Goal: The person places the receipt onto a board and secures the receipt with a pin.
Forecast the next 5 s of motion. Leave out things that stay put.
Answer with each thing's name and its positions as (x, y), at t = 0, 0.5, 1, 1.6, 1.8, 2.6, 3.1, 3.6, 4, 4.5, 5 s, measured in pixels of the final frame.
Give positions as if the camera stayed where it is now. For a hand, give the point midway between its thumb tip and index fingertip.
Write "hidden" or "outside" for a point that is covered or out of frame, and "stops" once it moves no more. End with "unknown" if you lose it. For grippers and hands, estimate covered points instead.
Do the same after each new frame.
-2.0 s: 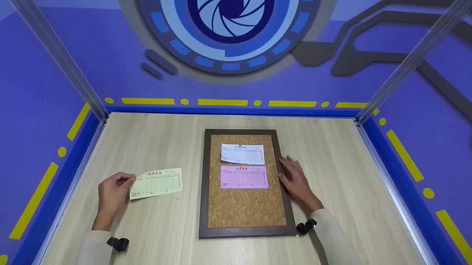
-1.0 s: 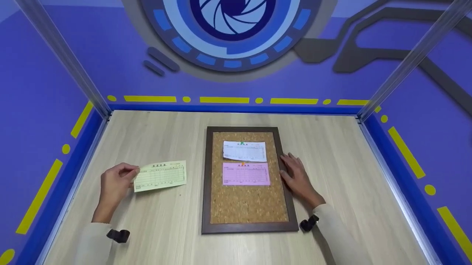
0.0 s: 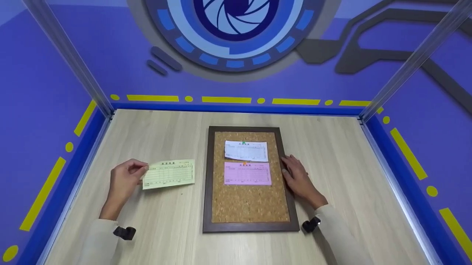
pale green paper receipt: (169, 174) (176, 172) (181, 174) (180, 169) (183, 169) (195, 171) (203, 170) (210, 170) (214, 171) (219, 171) (223, 171)
left hand: (152, 169) (160, 168) (165, 168) (165, 163) (167, 163) (179, 164) (187, 163) (195, 162) (198, 163) (203, 163) (206, 162)

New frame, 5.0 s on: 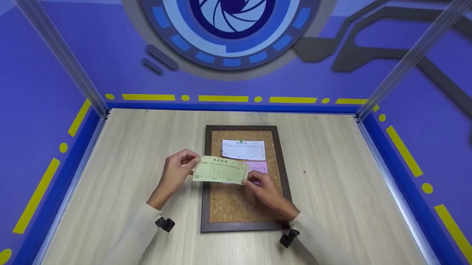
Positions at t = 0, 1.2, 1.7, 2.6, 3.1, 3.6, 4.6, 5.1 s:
pale green paper receipt: (221, 170) (241, 181) (243, 184) (247, 187) (249, 190) (248, 195) stops
left hand: (203, 162) (221, 173) (224, 177) (228, 179) (229, 181) (226, 187) stops
right hand: (246, 184) (266, 193) (269, 196) (273, 199) (274, 202) (274, 207) stops

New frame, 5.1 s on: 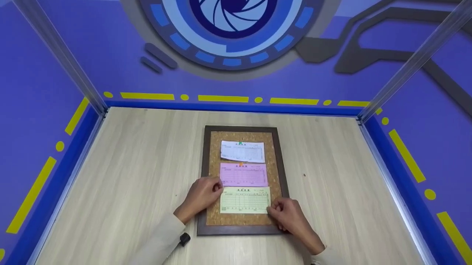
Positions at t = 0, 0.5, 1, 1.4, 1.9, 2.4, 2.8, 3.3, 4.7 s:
right hand: (273, 213) (273, 213) (273, 212) (274, 210) (289, 199) (298, 191) (297, 191) (296, 191) (303, 187)

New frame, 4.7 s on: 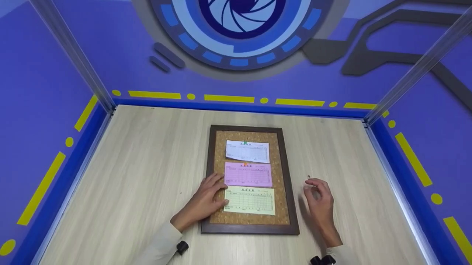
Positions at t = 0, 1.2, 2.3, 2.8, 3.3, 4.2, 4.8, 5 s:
right hand: (308, 188) (310, 182) (311, 177) (310, 178) (311, 179) (313, 179) (311, 180) (308, 179)

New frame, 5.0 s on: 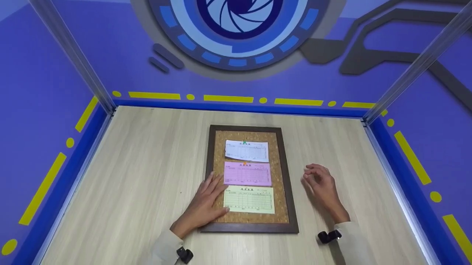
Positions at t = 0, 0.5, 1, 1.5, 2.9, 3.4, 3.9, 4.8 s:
small red push pin: (305, 174) (294, 172) (288, 178) (284, 179) (260, 183) (254, 183) (251, 185) (247, 187)
right hand: (307, 178) (297, 178) (290, 182) (287, 183) (263, 187) (258, 187) (253, 189) (250, 189)

